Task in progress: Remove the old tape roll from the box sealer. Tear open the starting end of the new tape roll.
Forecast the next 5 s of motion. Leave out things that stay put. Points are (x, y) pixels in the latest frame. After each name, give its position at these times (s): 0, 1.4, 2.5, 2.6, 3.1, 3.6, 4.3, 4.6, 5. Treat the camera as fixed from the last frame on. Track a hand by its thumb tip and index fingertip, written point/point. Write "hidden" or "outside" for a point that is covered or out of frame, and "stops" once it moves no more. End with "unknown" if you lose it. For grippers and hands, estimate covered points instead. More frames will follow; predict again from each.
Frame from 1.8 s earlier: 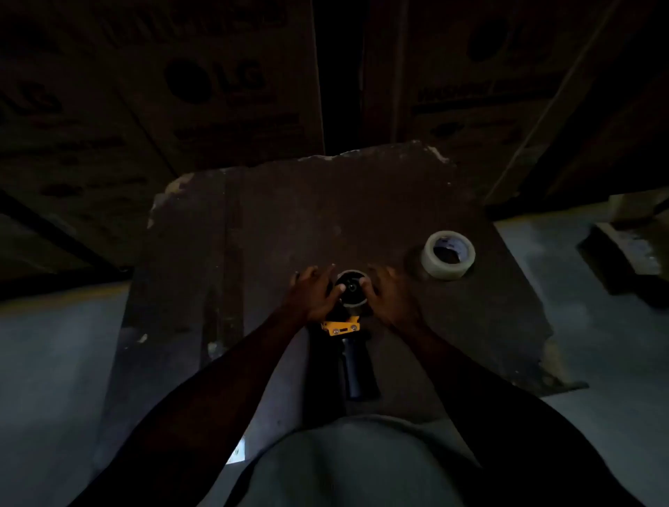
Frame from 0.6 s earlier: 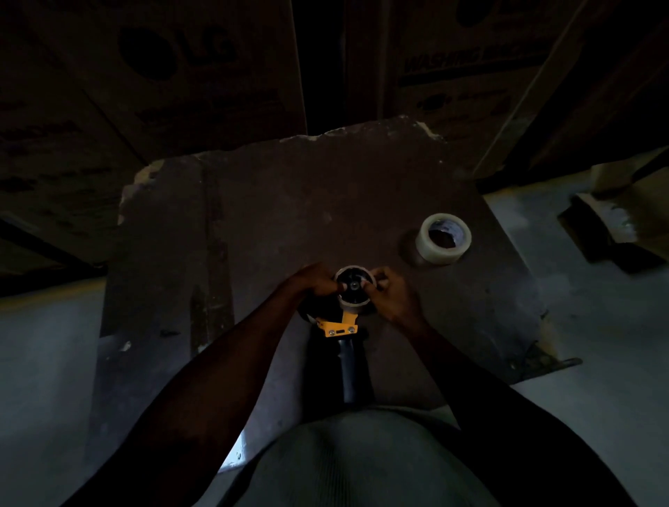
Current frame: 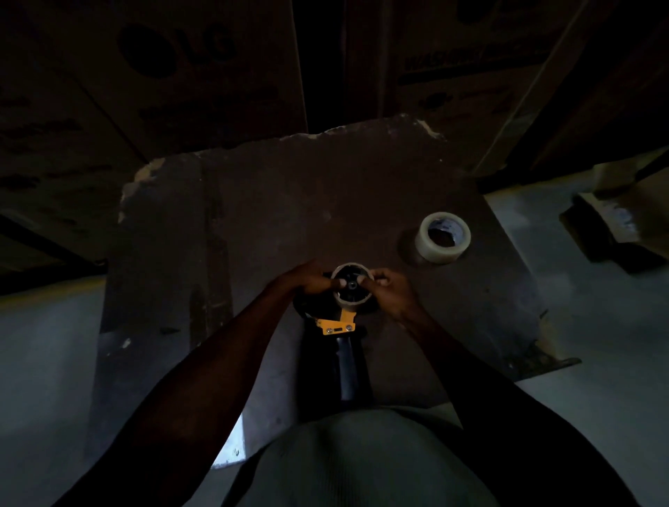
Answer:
nearly empty tape roll: (352, 285) (358, 275) (419, 306) (436, 314) (516, 348) (525, 344) (533, 347) stops
full clear tape roll: (443, 237) (443, 237) (443, 237) (443, 237) (443, 237) (443, 237) (444, 236) (440, 236) (431, 247)
left hand: (344, 284)/(340, 284) (349, 261)/(342, 279) (392, 286)/(394, 291) (394, 294)/(396, 293) (425, 319)/(426, 314) (442, 316)/(441, 310) (449, 288)/(448, 286) (442, 282)/(435, 282) (434, 269)/(422, 257)
right hand: (358, 280)/(362, 279) (372, 261)/(369, 265) (395, 324)/(425, 270) (411, 331)/(444, 281) (488, 357)/(530, 325) (497, 345)/(532, 317) (456, 268)/(454, 239) (452, 255)/(438, 236) (442, 231)/(447, 255)

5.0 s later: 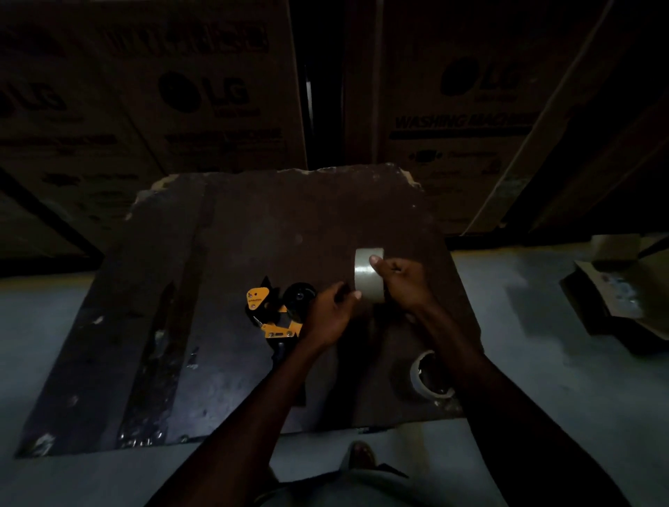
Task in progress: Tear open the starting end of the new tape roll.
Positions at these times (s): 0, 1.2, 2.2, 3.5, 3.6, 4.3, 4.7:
full clear tape roll: (369, 275) (309, 275) (307, 282) (296, 294) (297, 296) (290, 297) (296, 302)
left hand: (358, 291)/(354, 281) (290, 268)/(303, 272) (279, 287)/(284, 286) (274, 272)/(281, 253) (280, 272)/(282, 257) (268, 249)/(268, 253) (267, 274)/(268, 264)
right hand: (371, 259)/(374, 281) (309, 282)/(305, 272) (300, 278)/(334, 248) (282, 288)/(293, 245) (283, 286)/(290, 248) (267, 289)/(285, 238) (270, 285)/(286, 245)

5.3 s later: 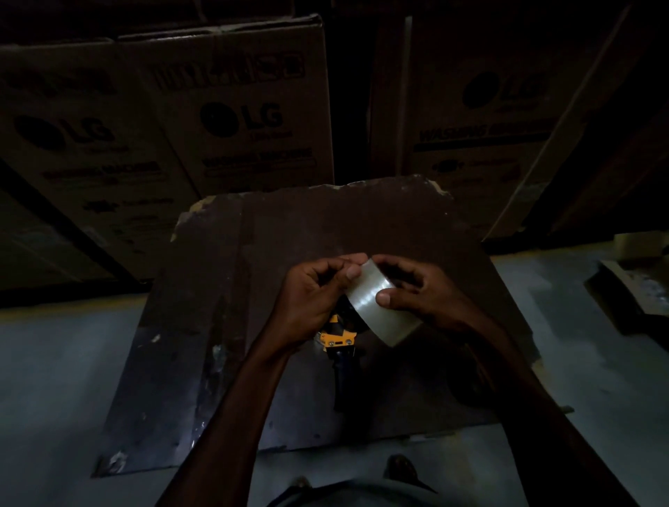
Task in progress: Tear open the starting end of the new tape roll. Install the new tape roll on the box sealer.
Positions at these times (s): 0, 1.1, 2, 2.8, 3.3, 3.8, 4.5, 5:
full clear tape roll: (382, 303) (388, 315) (363, 300) (353, 300) (346, 302) (349, 298) (351, 298) (353, 306)
left hand: (355, 269)/(362, 270) (318, 277)/(327, 281) (309, 306)/(309, 305) (309, 320)/(310, 318) (315, 320)/(312, 328) (337, 293)/(327, 311) (332, 294)/(333, 304) (340, 304)/(334, 310)
right hand: (377, 301)/(370, 259) (388, 321)/(372, 275) (369, 324)/(352, 276) (354, 322)/(342, 276) (349, 326)/(337, 276) (349, 310)/(352, 264) (360, 288)/(359, 300) (364, 302)/(360, 305)

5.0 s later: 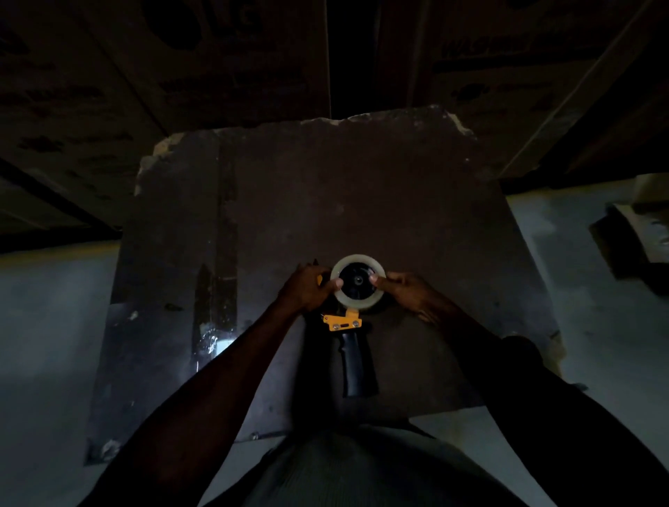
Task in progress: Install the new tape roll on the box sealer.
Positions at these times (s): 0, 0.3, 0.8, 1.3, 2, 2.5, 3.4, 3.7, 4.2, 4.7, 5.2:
left hand: (343, 280)/(336, 284) (344, 277)/(329, 284) (322, 306)/(322, 298) (320, 309)/(322, 294) (325, 304)/(317, 284) (338, 302)/(329, 283) (296, 327)/(297, 311) (274, 328)/(266, 332) (287, 293)/(287, 295) (298, 290)/(299, 283) (313, 295)/(312, 294)
right hand: (371, 277)/(366, 279) (375, 281)/(370, 277) (369, 277)/(369, 277) (369, 279)/(367, 279) (367, 315)/(363, 330) (339, 354)/(338, 358) (341, 350)/(342, 354) (342, 349)/(343, 353) (346, 354)/(345, 359) (346, 354)/(345, 358) (338, 352)/(345, 361)

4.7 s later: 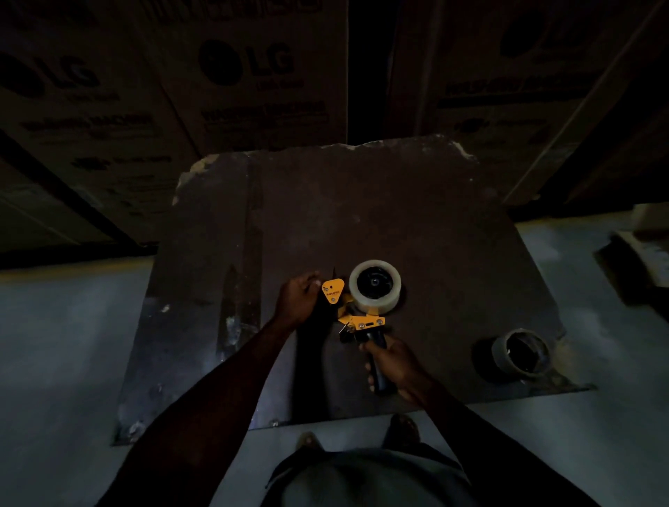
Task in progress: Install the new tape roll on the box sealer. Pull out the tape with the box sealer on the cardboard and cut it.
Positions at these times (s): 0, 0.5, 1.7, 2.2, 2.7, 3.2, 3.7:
full clear tape roll: (374, 285) (374, 286) (376, 288) (386, 288) (390, 302) (379, 309) (409, 368)
yellow and black box sealer: (362, 321) (362, 322) (364, 323) (374, 329) (391, 340) (385, 343) (403, 401)
left hand: (319, 285)/(320, 280) (333, 289)/(332, 289) (334, 292)/(332, 293) (325, 296)/(323, 298) (350, 293)/(352, 298) (354, 293)/(327, 259) (357, 293)/(327, 262)
right hand: (363, 346)/(362, 349) (357, 339)/(363, 349) (356, 346)/(367, 361) (374, 362)/(376, 367) (392, 365)/(401, 363) (381, 372)/(391, 356) (409, 425)/(407, 450)

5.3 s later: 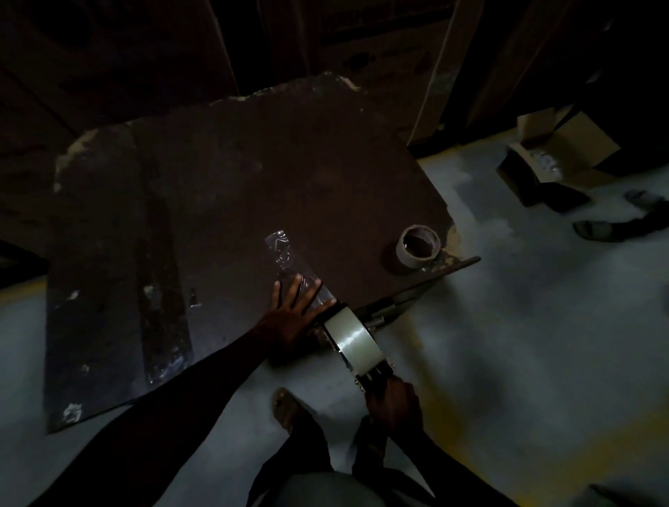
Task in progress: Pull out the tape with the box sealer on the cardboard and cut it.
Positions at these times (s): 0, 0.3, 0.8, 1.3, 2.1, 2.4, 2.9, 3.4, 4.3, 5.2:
full clear tape roll: (354, 341) (388, 357) (391, 331) (361, 262) (326, 164) (327, 144) (293, 157) (288, 156) (282, 151) (304, 166)
yellow and black box sealer: (362, 366) (389, 388) (378, 373) (343, 305) (327, 201) (327, 182) (301, 196) (297, 197) (289, 190) (298, 196)
left hand: (317, 329)/(329, 298) (320, 328)/(330, 298) (322, 328)/(331, 296) (299, 286)/(307, 273) (279, 209)/(268, 187) (274, 189)/(273, 184) (234, 185)/(234, 179) (239, 181)/(224, 182) (223, 158)/(233, 176) (276, 237)/(272, 234)
right hand: (361, 382)/(374, 383) (394, 411)/(392, 406) (386, 403)/(388, 413) (337, 337)/(345, 343) (339, 235)/(334, 230) (340, 213)/(334, 213) (329, 222)/(321, 225) (326, 221)/(319, 223) (311, 217)/(307, 217) (302, 220)/(302, 224)

